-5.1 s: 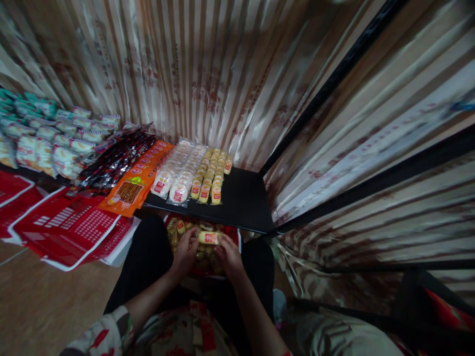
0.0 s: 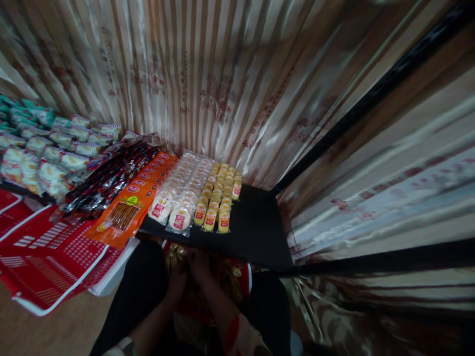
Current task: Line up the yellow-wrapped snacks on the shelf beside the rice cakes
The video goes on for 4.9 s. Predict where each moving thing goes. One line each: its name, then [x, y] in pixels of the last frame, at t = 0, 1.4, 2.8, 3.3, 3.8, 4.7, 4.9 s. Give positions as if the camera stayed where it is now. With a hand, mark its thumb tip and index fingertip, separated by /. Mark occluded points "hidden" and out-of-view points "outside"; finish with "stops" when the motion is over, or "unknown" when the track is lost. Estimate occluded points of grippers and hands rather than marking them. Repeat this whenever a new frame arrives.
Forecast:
yellow-wrapped snack: hidden [249, 234] [237, 197] stops
left hand: [188, 272]/[192, 259] [246, 258]/[246, 236] unknown
right hand: [190, 254]/[188, 254] [251, 242]/[248, 238] [242, 205]/[240, 205] [242, 208]/[240, 204] [238, 249]/[236, 236] [203, 271]/[198, 259] [207, 272]/[203, 258]

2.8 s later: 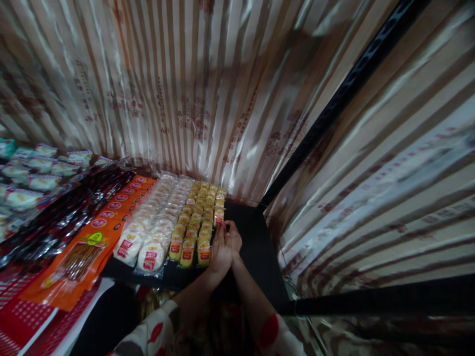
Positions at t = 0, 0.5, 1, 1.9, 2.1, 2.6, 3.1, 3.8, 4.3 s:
yellow-wrapped snack: hidden hidden hidden hidden [169, 318] [169, 352] [219, 299] [221, 230] [217, 227]
right hand: [223, 228]/[223, 227] [224, 231]/[223, 226] [219, 286]/[217, 268] [182, 319]/[177, 302] [185, 322]/[181, 301] outside/[174, 332] [222, 309]/[216, 292] [225, 237]/[222, 230] [223, 236]/[220, 224]

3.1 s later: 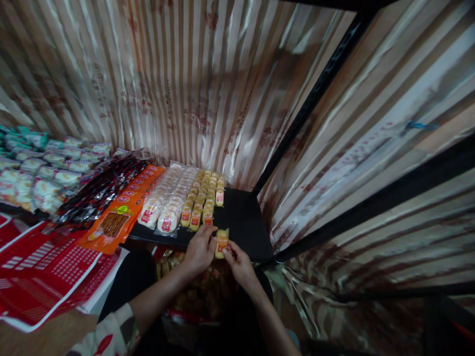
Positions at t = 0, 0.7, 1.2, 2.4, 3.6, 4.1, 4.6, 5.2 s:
yellow-wrapped snack: [221, 243] [222, 204] [219, 204] stops
yellow-wrapped snack: hidden hidden hidden hidden hidden [191, 275] [206, 262] [225, 222]
left hand: [214, 238]/[219, 231] [227, 219]/[224, 211] [227, 216]/[223, 209] [186, 274]/[191, 270] unknown
right hand: [223, 250]/[219, 243] [225, 210]/[223, 207] [223, 211]/[222, 203] [192, 272]/[185, 263] [195, 262]/[189, 259] [200, 279]/[199, 271] [208, 276]/[205, 267] [226, 231]/[226, 227]

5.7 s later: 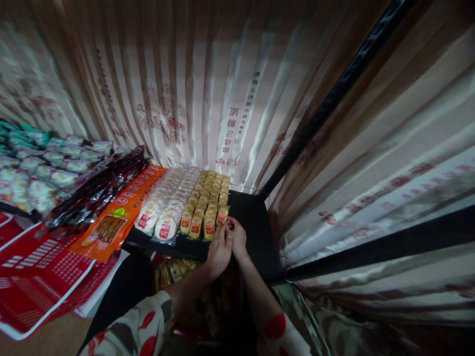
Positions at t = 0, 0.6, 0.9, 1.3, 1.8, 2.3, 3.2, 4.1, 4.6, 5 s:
yellow-wrapped snack: hidden hidden hidden hidden hidden hidden [194, 280] [195, 277] [200, 271] [213, 265]
left hand: [228, 236]/[226, 224] [229, 237]/[227, 222] [226, 253]/[230, 239] [181, 283]/[187, 282] [167, 282]/[173, 271] [166, 275]/[171, 264] [184, 282]/[181, 270] [187, 280]/[187, 267] [187, 285]/[190, 268] [204, 287]/[207, 271]
right hand: [225, 223]/[224, 221] [225, 221]/[226, 219] [230, 230]/[232, 225] [192, 277]/[188, 273] [174, 288]/[165, 284] unknown

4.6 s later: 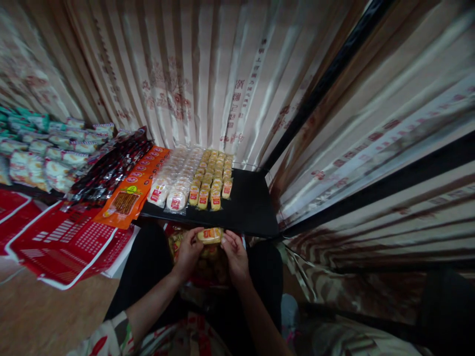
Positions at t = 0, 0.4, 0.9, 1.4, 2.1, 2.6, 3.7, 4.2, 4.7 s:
yellow-wrapped snack: [210, 235] [221, 229] [230, 203] [227, 196] stops
left hand: [202, 243]/[203, 231] [216, 243]/[218, 232] [228, 228]/[231, 215] [225, 217]/[228, 207] [218, 218]/[221, 203] [213, 230]/[221, 215] [197, 244]/[201, 241] [208, 238]/[210, 234] [204, 238]/[208, 231]
right hand: [223, 240]/[226, 232] [224, 233]/[231, 221] [232, 206]/[236, 197] [231, 198]/[233, 189] [228, 197]/[232, 189] [229, 198]/[233, 190] [215, 237]/[212, 237] unknown

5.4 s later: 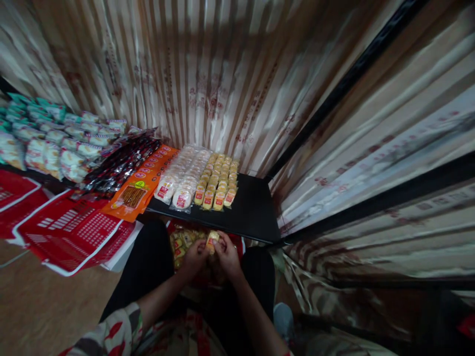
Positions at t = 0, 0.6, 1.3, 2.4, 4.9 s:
yellow-wrapped snack: [212, 242] [216, 244] [233, 219] [231, 202] [229, 203]
left hand: [207, 248]/[209, 244] [209, 242]/[216, 235] [219, 228]/[225, 216] [222, 222]/[228, 209] [207, 250]/[211, 242]
right hand: [215, 241]/[215, 233] [221, 246]/[220, 236] [232, 223]/[231, 218] [233, 205]/[235, 202] unknown

